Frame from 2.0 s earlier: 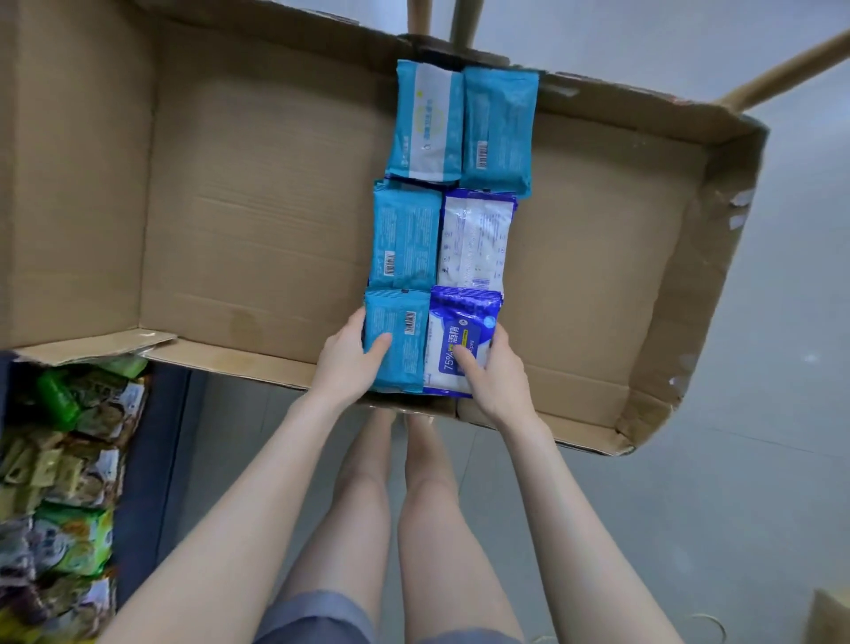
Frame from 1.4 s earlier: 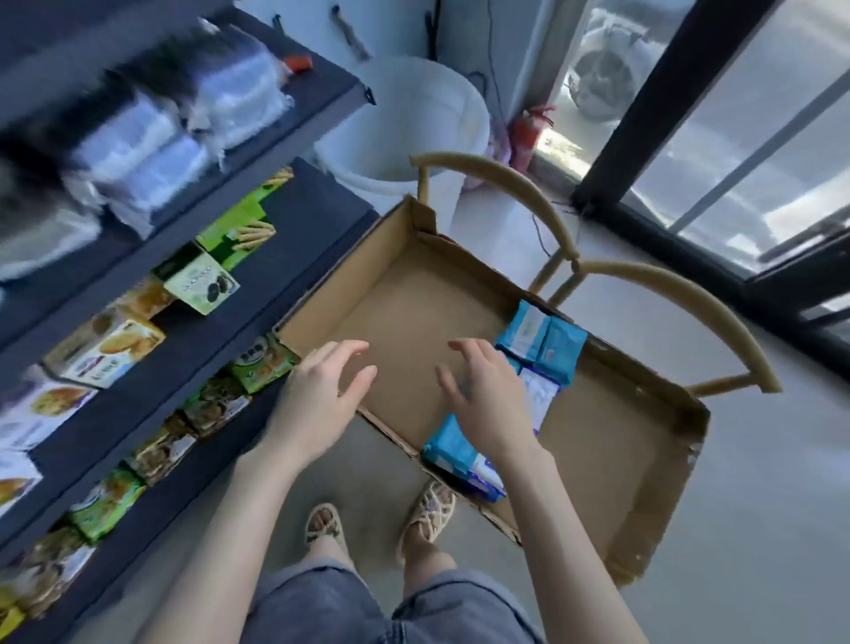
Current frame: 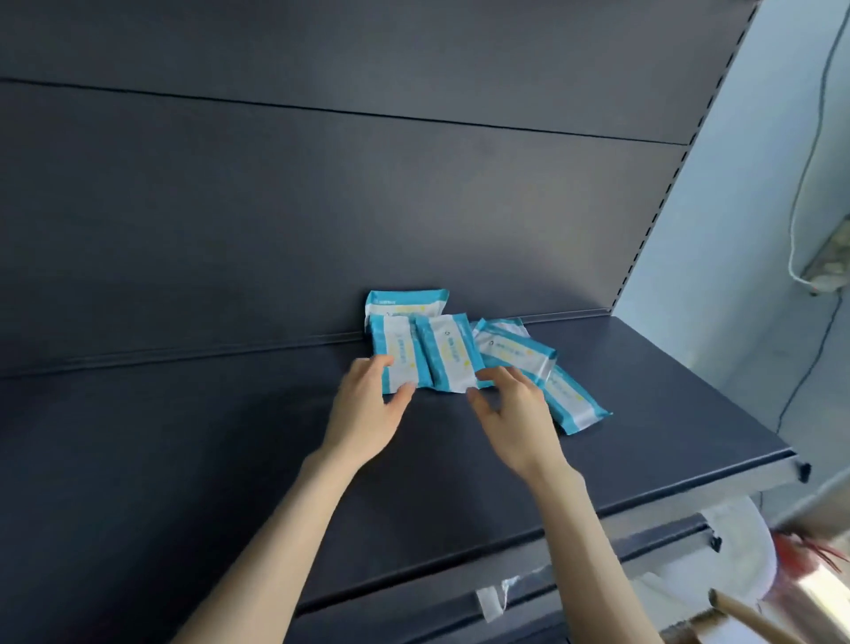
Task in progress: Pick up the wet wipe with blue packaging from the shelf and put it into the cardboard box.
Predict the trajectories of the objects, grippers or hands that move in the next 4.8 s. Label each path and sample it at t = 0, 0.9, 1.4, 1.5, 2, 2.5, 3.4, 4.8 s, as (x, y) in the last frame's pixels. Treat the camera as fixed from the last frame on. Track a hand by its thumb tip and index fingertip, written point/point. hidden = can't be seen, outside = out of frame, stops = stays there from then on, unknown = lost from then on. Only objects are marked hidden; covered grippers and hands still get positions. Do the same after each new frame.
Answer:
teal and white wet wipe packs: (397, 352) (429, 319) (413, 297) (408, 305) (443, 612) outside outside outside
teal and white wet wipe packs: (452, 351) (480, 342) (509, 318) (522, 318) outside outside outside outside
left hand: (409, 376)/(392, 353) (424, 325)/(398, 309) (416, 302)/(402, 291) (420, 315)/(416, 304) (463, 610)/(461, 547) outside outside outside
right hand: (469, 386)/(477, 368) (480, 341)/(505, 324) (504, 314)/(513, 309) (514, 323)/(521, 313) outside/(570, 625) outside outside outside

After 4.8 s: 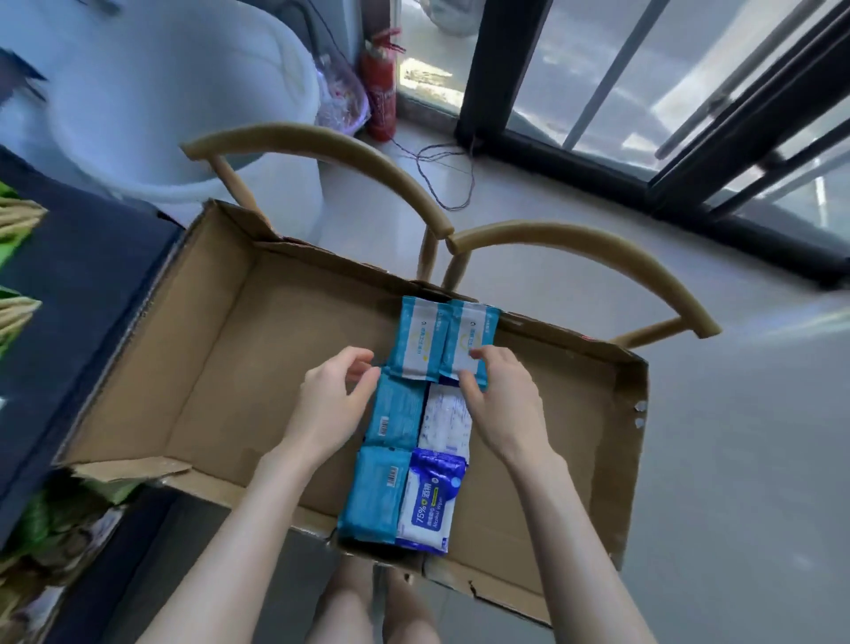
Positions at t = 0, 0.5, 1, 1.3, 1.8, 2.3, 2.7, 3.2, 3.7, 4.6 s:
right hand: (463, 363)/(469, 343) outside unknown

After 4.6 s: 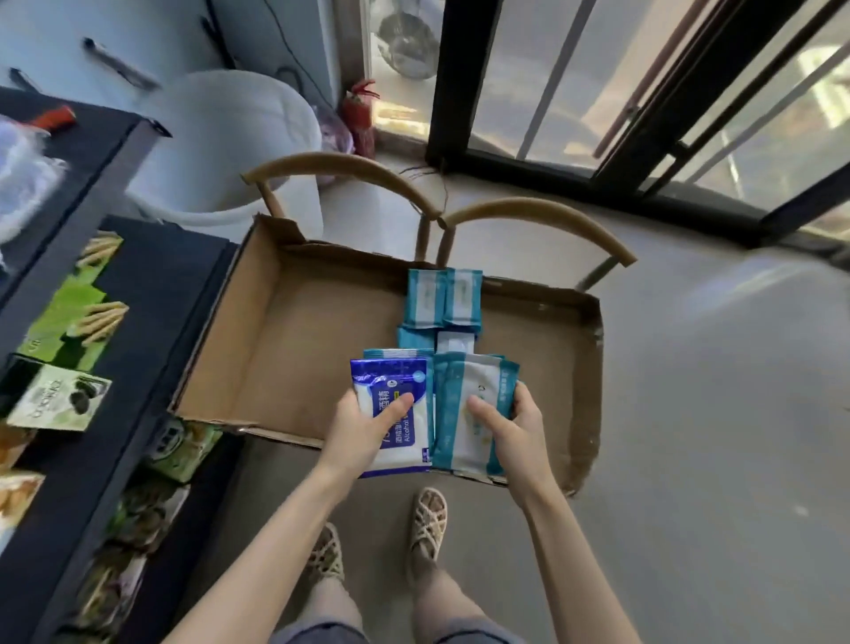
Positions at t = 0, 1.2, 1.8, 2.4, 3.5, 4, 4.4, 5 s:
teal and white wet wipe packs: (425, 297) (425, 297) (425, 297) (426, 300) (352, 318) (292, 295) (307, 283) (303, 282)
teal and white wet wipe packs: (464, 297) (464, 297) (464, 297) (465, 296) (402, 308) (330, 295) (341, 286) (339, 285)
dark blue alcohol wipe pack: (393, 413) (411, 407) (416, 400) stops
teal and white wet wipe pack: (397, 355) (413, 379) stops
teal and white wet wipe packs: (471, 413) (451, 402) stops
left hand: (411, 395)/(401, 388) (409, 398)/(406, 394) (406, 382)/(390, 372) (434, 296)/(414, 293) (357, 303)/(353, 299) (287, 285)/(283, 277) (300, 275)/(290, 267) (297, 257)/(299, 248)
right hand: (468, 396)/(479, 377) (448, 393)/(460, 386) (454, 385)/(473, 376) (455, 296)/(478, 291) (395, 301)/(406, 291) (326, 287)/(335, 281) (338, 281)/(360, 272) (337, 266)/(344, 260)

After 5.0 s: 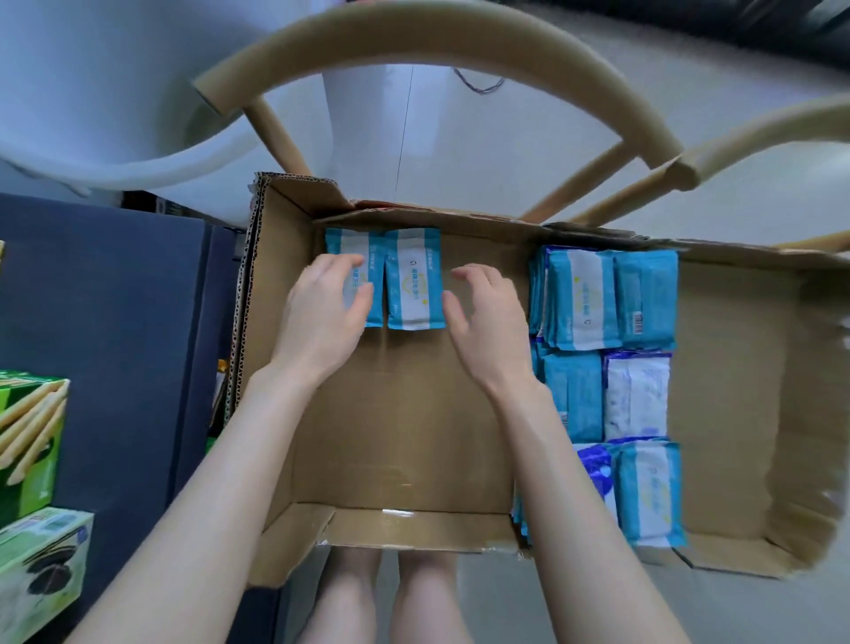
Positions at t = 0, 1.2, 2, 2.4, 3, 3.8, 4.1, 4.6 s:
dark blue alcohol wipe pack: (598, 478) (579, 494) (577, 501) (582, 494) (583, 482) stops
teal and white wet wipe pack: (564, 446) (564, 446) (615, 473) (588, 481) (544, 493) (582, 406) (563, 402) (372, 402)
teal and white wet wipe packs: (651, 493) (651, 488) (675, 502) (679, 491) (677, 488) (663, 428) (667, 415) (443, 393)
teal wet wipe pack with barcode: (575, 394) (575, 394) (575, 394) (575, 394) (575, 394) (567, 361) (564, 346) hidden
left hand: (365, 278)/(361, 250) (599, 497)/(552, 482) (603, 503)/(600, 491) (599, 488)/(603, 477) (553, 490)/(546, 491) (597, 404)/(572, 393) (579, 403)/(559, 386) (370, 384)/(358, 370)
right hand: (448, 288)/(453, 266) (640, 492)/(666, 455) (664, 503)/(651, 476) (669, 487)/(657, 464) (666, 483)/(669, 461) (651, 420)/(669, 404) (656, 412)/(674, 389) (441, 381)/(446, 370)

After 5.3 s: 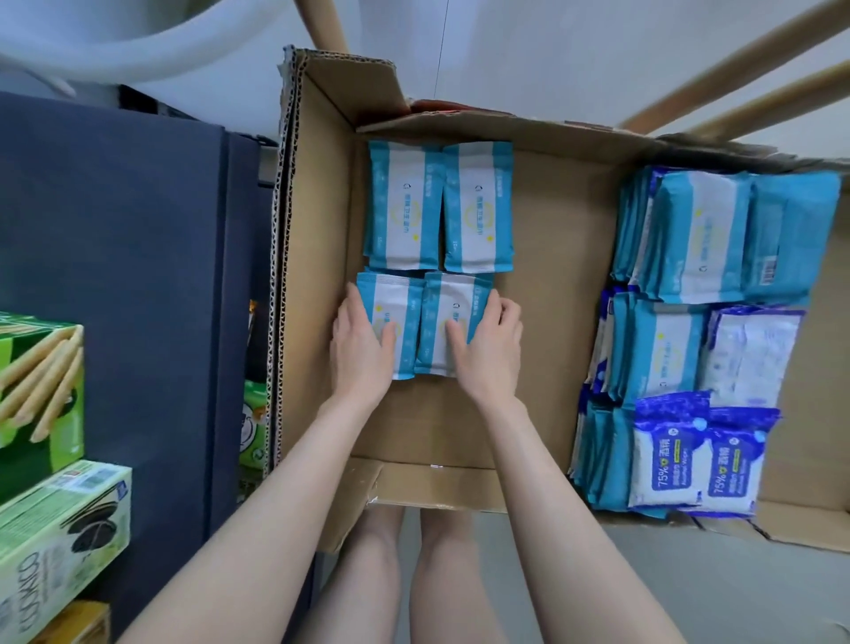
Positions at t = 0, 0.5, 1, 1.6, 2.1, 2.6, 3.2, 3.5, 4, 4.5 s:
teal and white wet wipe packs: (700, 238) (700, 238) (700, 238) (700, 238) (696, 234) (734, 257) (452, 448) (386, 427) (380, 413) (390, 424)
teal wet wipe packs with barcode: (789, 238) (789, 238) (789, 238) (789, 238) (793, 234) outside (544, 437) (453, 431) (438, 420) (437, 420)
left hand: (388, 319)/(350, 281) (444, 306)/(440, 271) (701, 381)/(690, 354) (739, 250)/(669, 222) (716, 242)/(674, 221) (762, 253)/(733, 224) (451, 441)/(439, 420) (385, 427)/(372, 403) (371, 417)/(354, 402) (416, 441)/(407, 402)
right hand: (453, 317)/(495, 285) (551, 316)/(560, 290) (786, 391)/(776, 366) (797, 255)/(822, 223) (776, 239)/(811, 217) outside (546, 431)/(552, 409) (454, 424)/(467, 405) (440, 418)/(471, 386) (515, 439)/(520, 405)

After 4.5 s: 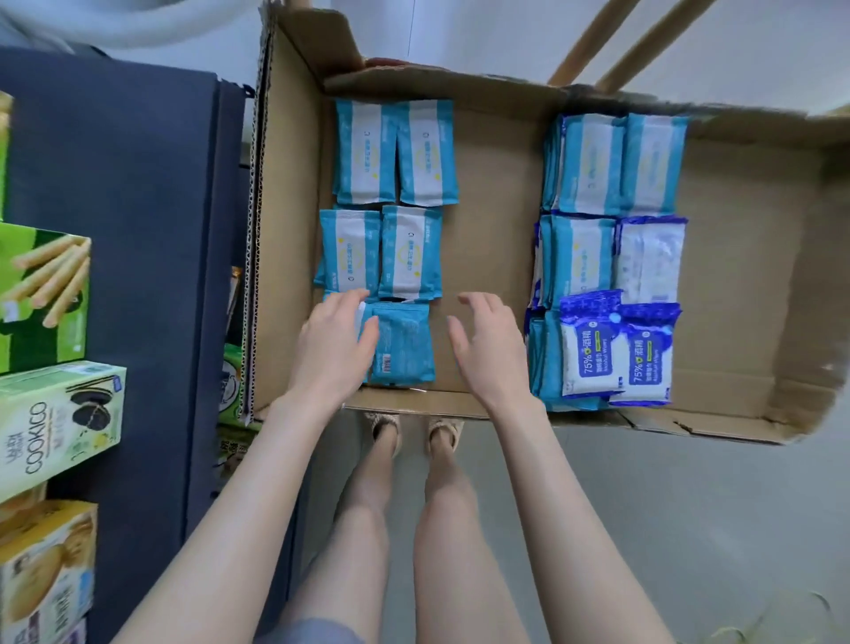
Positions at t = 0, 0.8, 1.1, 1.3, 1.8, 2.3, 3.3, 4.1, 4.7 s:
dark blue alcohol wipe pack: (592, 343) (592, 343) (592, 343) (591, 344) (577, 352) (636, 292) (697, 289) (775, 199) (741, 196)
dark blue alcohol wipe packs: (645, 353) (645, 353) (645, 353) (645, 351) (664, 353) (728, 317) (799, 307) (840, 194) (804, 194)
white-backed blue wipe pack: (649, 260) (649, 260) (649, 260) (649, 260) (649, 260) (649, 260) (730, 284) (779, 148) (733, 145)
left hand: (371, 312)/(365, 287) (611, 396)/(590, 372) (605, 357)/(553, 342) (604, 355)/(573, 342) (589, 363)/(565, 353) (653, 292)/(643, 285) (719, 293)/(694, 273) (790, 196)/(759, 182) (748, 191)/(709, 163)
right hand: (454, 314)/(460, 293) (677, 380)/(666, 363) (639, 366)/(666, 332) (631, 361)/(656, 340) (650, 362)/(662, 347) (704, 324)/(714, 313) (780, 315)/(788, 300) (834, 194)/outside (805, 194)/(830, 173)

